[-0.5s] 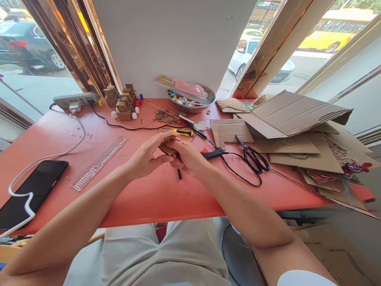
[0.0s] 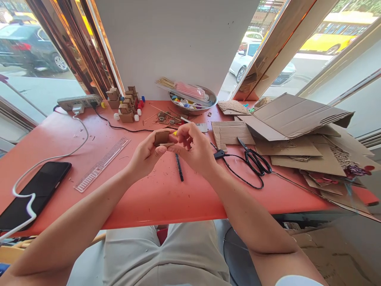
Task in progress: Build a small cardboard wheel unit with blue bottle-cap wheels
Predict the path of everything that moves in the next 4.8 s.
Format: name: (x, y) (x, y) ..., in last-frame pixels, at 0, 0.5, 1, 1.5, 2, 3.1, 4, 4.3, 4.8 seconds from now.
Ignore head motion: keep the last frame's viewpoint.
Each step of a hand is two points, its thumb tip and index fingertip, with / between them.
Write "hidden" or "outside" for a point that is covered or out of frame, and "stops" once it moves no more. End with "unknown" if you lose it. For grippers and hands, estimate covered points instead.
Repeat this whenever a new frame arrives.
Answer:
small folded brown cardboard piece: (164, 139) (168, 145) (168, 146) (166, 149) (169, 156) (166, 147) (166, 150) (165, 147) (166, 143)
left hand: (168, 146)/(174, 135) (166, 147)/(172, 157) (168, 148)/(161, 160) (178, 149)/(166, 164) (181, 162)/(169, 172) (178, 151)/(159, 169) (177, 150)/(157, 169) (178, 148)/(156, 170) (170, 132)/(152, 153)
right hand: (160, 142)/(173, 141) (162, 150)/(161, 145) (164, 148)/(168, 154) (163, 148)/(176, 154) (167, 149)/(184, 158) (165, 143)/(182, 159) (166, 140)/(174, 169) (163, 141)/(177, 163) (173, 132)/(177, 162)

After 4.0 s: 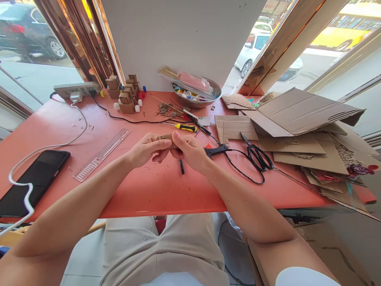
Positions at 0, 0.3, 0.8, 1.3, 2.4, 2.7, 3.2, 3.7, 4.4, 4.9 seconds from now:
small folded brown cardboard piece: (168, 141) (167, 138) (168, 134) (170, 144) (169, 138) (172, 143) (169, 152) (168, 145) (166, 137) (167, 132)
left hand: (180, 141)/(158, 161) (182, 139)/(157, 161) (173, 123)/(154, 144) (180, 137)/(153, 152) (179, 137)/(165, 152) (183, 147)/(169, 160) (182, 141)/(157, 157) (177, 130)/(153, 152) (163, 132)/(151, 143) (169, 134)/(162, 126)
right hand: (169, 130)/(176, 161) (166, 131)/(179, 155) (178, 121)/(179, 154) (168, 127)/(180, 155) (161, 146)/(175, 158) (164, 150)/(176, 168) (161, 151)/(185, 161) (163, 144)/(181, 160) (166, 128)/(171, 135) (162, 138)/(170, 136)

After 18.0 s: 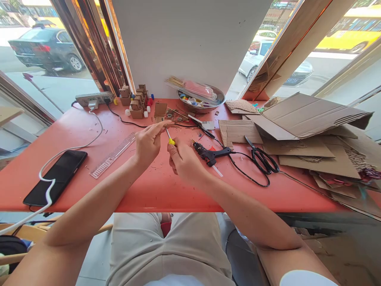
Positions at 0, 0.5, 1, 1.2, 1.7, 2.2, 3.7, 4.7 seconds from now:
small folded brown cardboard piece: (161, 112) (166, 109) (167, 110) (167, 108) (150, 112) (167, 133) (153, 116) (153, 116)
yellow and black screwdriver: (171, 141) (172, 131) (175, 132) (171, 132) (172, 143) (189, 126) (173, 139) (172, 138)
left hand: (158, 128)/(171, 124) (165, 125)/(176, 126) (166, 127)/(176, 127) (163, 125)/(175, 124) (149, 112)/(156, 108) (168, 127)/(167, 128) (159, 115)/(156, 118) (154, 116)/(156, 120)
right hand: (161, 142)/(168, 150) (164, 135)/(170, 141) (165, 133)/(176, 144) (163, 132)/(170, 145) (160, 141)/(177, 151) (170, 133)/(176, 134) (169, 141)/(162, 137) (168, 143)/(163, 134)

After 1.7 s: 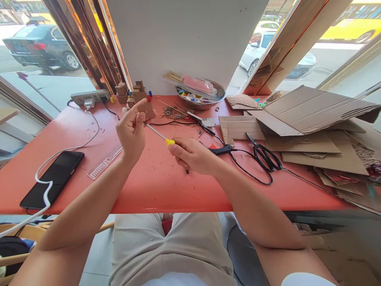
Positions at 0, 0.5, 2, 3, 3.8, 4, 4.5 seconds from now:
small folded brown cardboard piece: (147, 110) (164, 132) (150, 114) stops
yellow and black screwdriver: (170, 142) (187, 124) (172, 138) stops
left hand: (145, 110)/(153, 106) (166, 125)/(165, 127) (156, 113)/(154, 116) (151, 114)/(153, 118) (155, 115)/(157, 119) stops
right hand: (157, 141)/(176, 151) (167, 132)/(175, 133) (168, 140)/(160, 136) (166, 141)/(161, 132) (167, 140)/(160, 137) (167, 135)/(157, 140) (167, 135)/(157, 141)

